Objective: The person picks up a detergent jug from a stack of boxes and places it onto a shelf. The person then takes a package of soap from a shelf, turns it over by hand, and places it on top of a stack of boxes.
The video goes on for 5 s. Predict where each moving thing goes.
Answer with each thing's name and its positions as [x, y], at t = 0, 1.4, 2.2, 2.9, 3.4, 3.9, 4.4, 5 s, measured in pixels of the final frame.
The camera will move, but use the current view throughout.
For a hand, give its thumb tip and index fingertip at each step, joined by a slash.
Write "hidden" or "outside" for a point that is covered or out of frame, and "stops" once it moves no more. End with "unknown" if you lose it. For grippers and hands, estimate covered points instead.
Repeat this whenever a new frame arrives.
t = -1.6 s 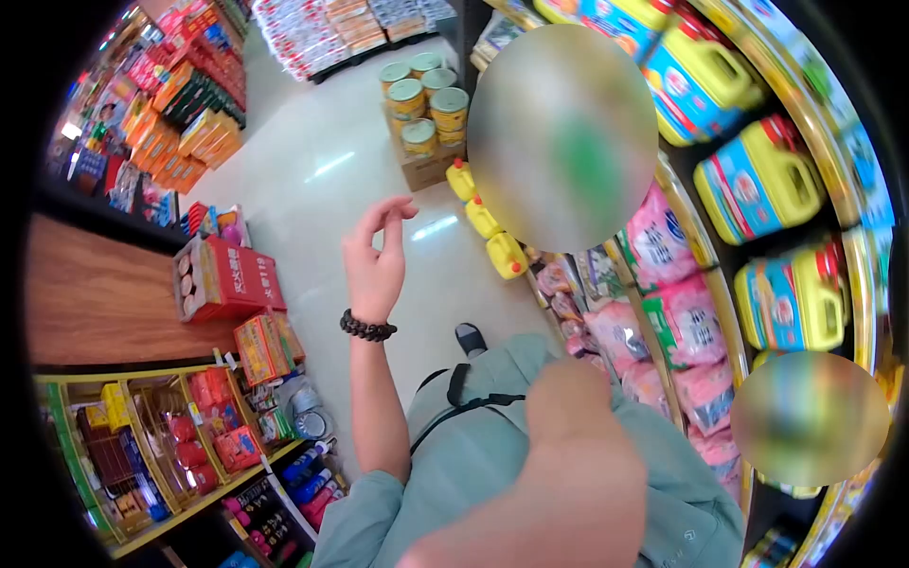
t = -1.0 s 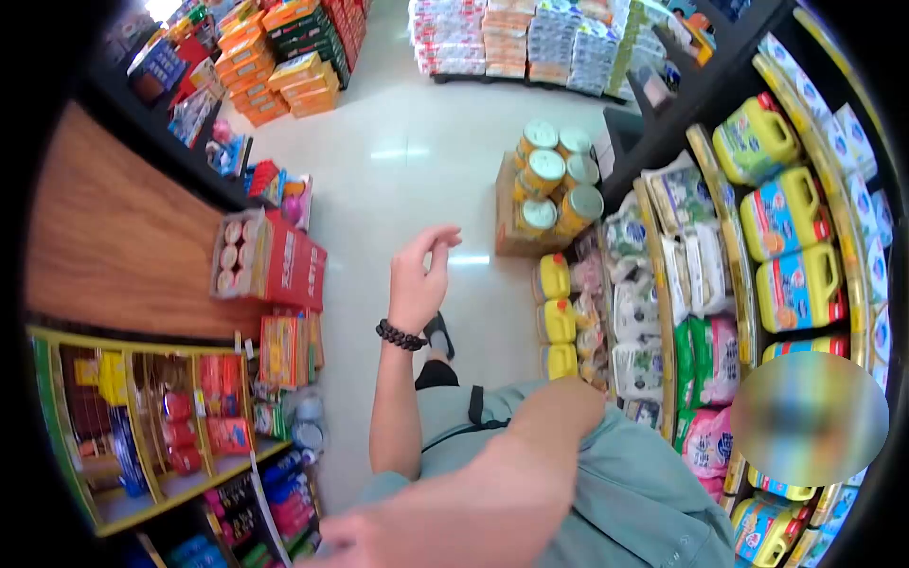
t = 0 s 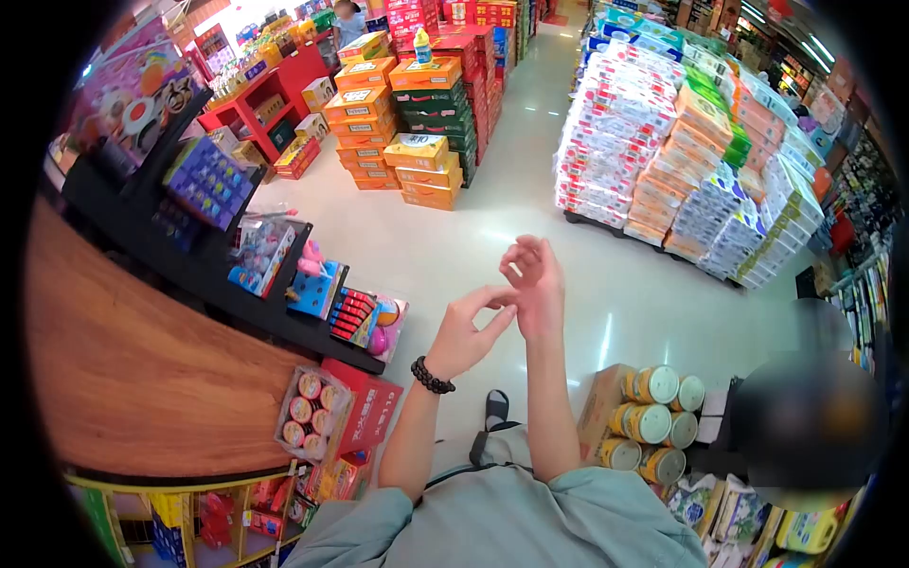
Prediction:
yellow pump detergent jug with blue label: [422, 47] [422, 47] [415, 33] [487, 44] [508, 82] [457, 136] [451, 322] [543, 490]
left hand: [510, 310]/[515, 296] [451, 47]/[452, 44] [418, 35]/[416, 35] [477, 34]/[477, 31] [476, 54]/[496, 52] [429, 76]/[466, 75] [443, 206]/[522, 239] [599, 410]/[686, 441]
right hand: [544, 241]/[520, 243] [469, 57]/[464, 56] [465, 33]/[460, 33] [488, 54]/[486, 57] [498, 92]/[508, 83] [417, 146]/[439, 140] [372, 290]/[416, 300] [474, 517]/[520, 547]

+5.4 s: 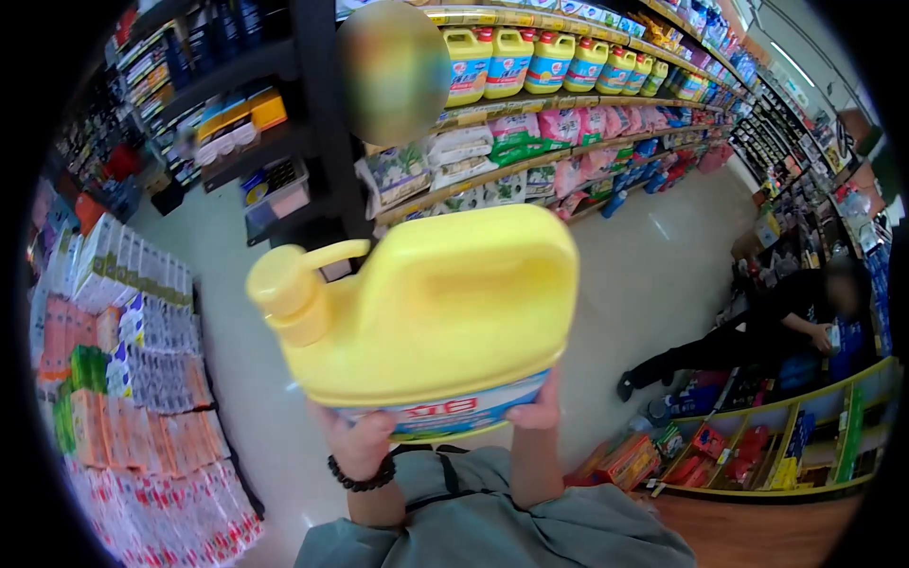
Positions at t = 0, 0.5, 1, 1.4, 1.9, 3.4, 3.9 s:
yellow pump detergent jug with blue label: [430, 327] [586, 117] [698, 113] [715, 123] [725, 116] [675, 78] [673, 79]
left hand: [385, 428]/[343, 353] [472, 228]/[456, 179] [632, 138]/[626, 119] [679, 133]/[671, 121] [710, 121]/[705, 115] [670, 76]/[663, 71] [674, 84]/[663, 74]
right hand: [507, 421]/[503, 322] [610, 209]/[604, 165] [702, 159]/[694, 144] [713, 159]/[711, 158] [727, 145]/[724, 151] [671, 81]/[666, 78] [668, 89]/[663, 83]

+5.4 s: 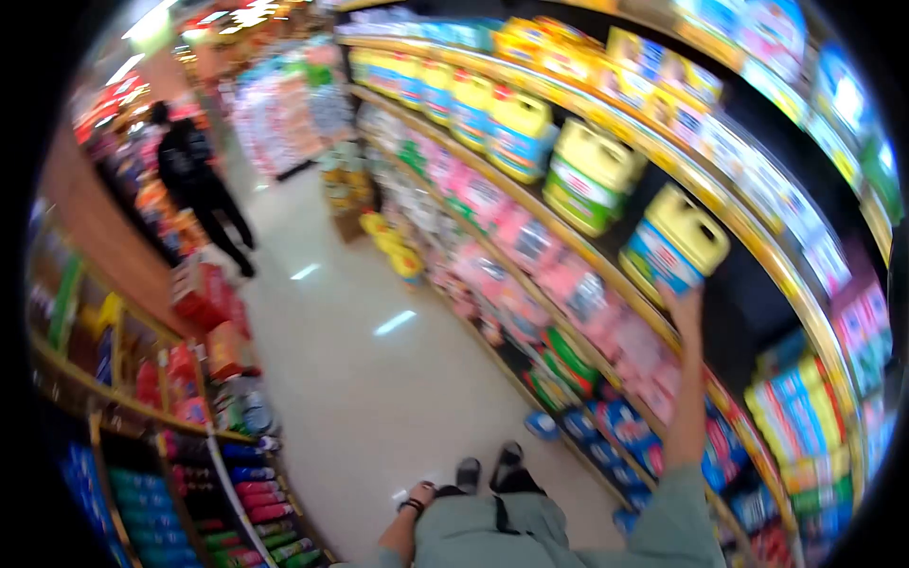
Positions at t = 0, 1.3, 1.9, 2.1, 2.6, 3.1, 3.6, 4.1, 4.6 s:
left hand: [434, 487]/[434, 484] [448, 479]/[450, 477] [498, 480]/[500, 479] [512, 486]/[514, 484] [498, 487]/[499, 484] [491, 483]/[489, 480] [494, 480]/[495, 477] [559, 434]/[561, 431] [781, 209]/[778, 186]
right hand: [661, 284]/[681, 267] [612, 423]/[620, 414] [566, 555]/[562, 554] [535, 550]/[532, 550] [523, 550]/[521, 548] [530, 544]/[529, 543] [539, 538]/[538, 538] [539, 537]/[537, 537] [549, 533]/[546, 534]

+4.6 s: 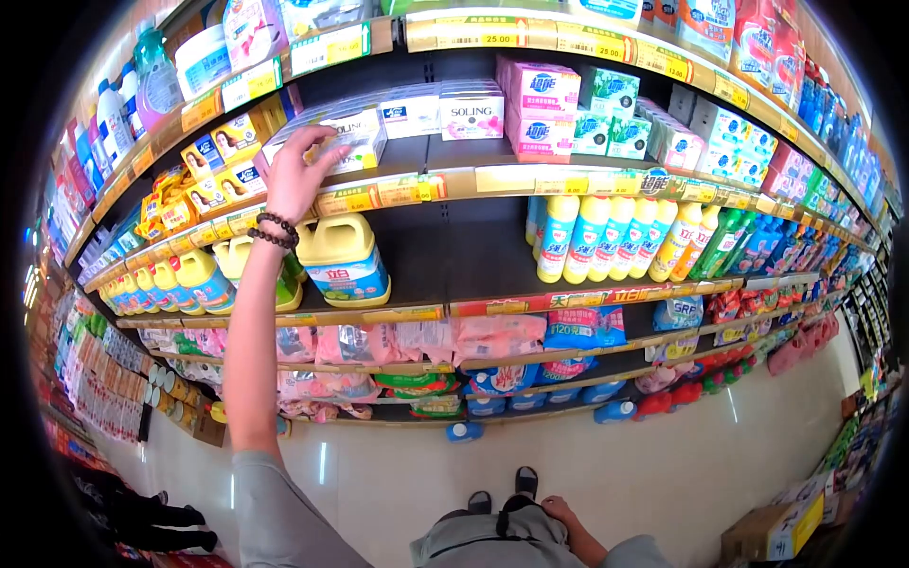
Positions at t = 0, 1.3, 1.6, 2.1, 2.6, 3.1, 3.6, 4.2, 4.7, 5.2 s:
green soap package: hidden hidden hidden hidden hidden [822, 184] [822, 184] [822, 184] [825, 183] [830, 227]
left hand: [344, 154]/[333, 137] [350, 99]/[347, 91] [492, 358]/[498, 338] [613, 473]/[622, 459] [660, 482]/[670, 474] [696, 429]/[702, 423] [775, 325]/[779, 320] [831, 218]/[836, 209] [828, 199]/[835, 190] [831, 245]/[839, 239]
right hand: [539, 503]/[540, 503] [549, 489]/[548, 490] [564, 496]/[563, 497] [634, 458]/[630, 454] [701, 454]/[694, 448] [770, 386]/[766, 379] [802, 303]/[796, 291] [831, 232]/[823, 218] [833, 218]/[824, 205] [845, 242]/[837, 219]

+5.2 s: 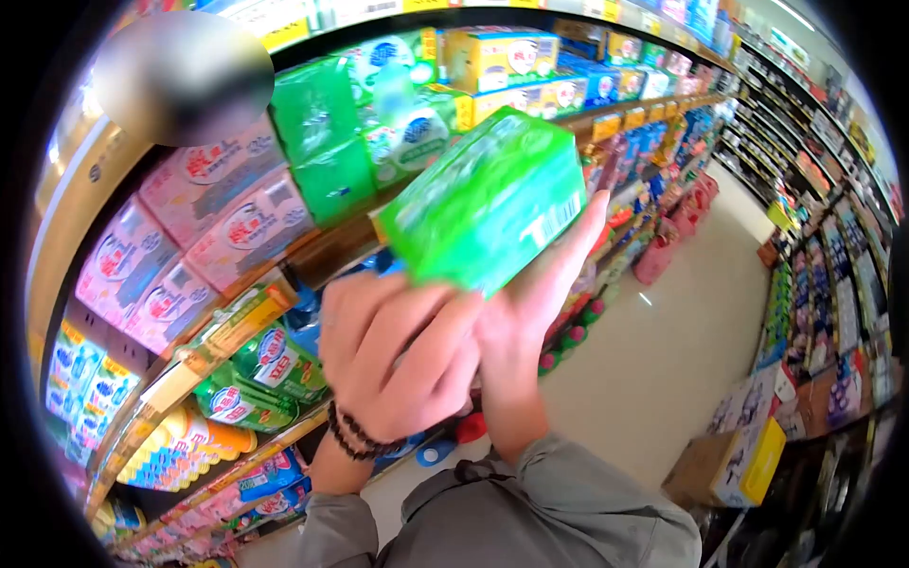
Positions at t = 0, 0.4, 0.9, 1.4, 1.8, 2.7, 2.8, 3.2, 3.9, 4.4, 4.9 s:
green soap package: [486, 202] [491, 319] [494, 376] [355, 430] [361, 498] [693, 384] [714, 372] [721, 378] [378, 561] outside outside
left hand: [453, 323]/[473, 300] [457, 428]/[432, 460] [456, 431]/[456, 419] [357, 503]/[318, 514] [340, 538]/[287, 566] [619, 440]/[612, 433] [643, 413]/[637, 404] [645, 410]/[638, 407] [313, 565]/[324, 552] outside outside/[201, 564]
right hand: [603, 204]/[526, 144] [591, 296]/[524, 214] [548, 309]/[459, 299] [382, 348]/[308, 381] [421, 393]/[306, 409] [717, 345]/[694, 320] [735, 344]/[716, 321] [732, 356]/[722, 337] [412, 538]/[427, 528] outside/[320, 564] outside/[214, 546]

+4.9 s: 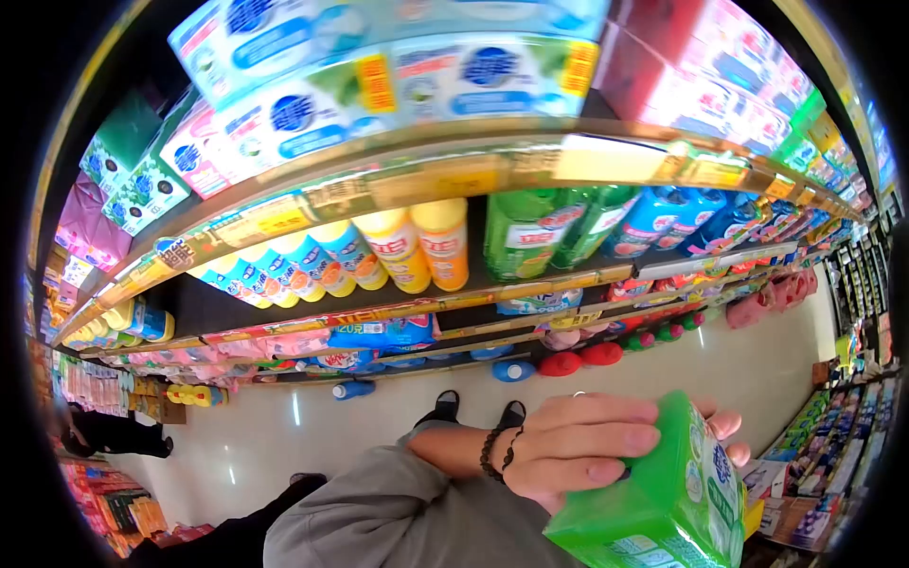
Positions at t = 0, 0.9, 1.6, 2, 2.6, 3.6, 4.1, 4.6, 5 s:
green soap package: [656, 493] [361, 517] outside outside outside outside outside outside outside
left hand: [599, 491]/[603, 463] [334, 506]/[311, 479] outside outside outside outside outside outside outside
right hand: [646, 460]/[628, 417] [410, 511]/[434, 476] outside outside outside unknown

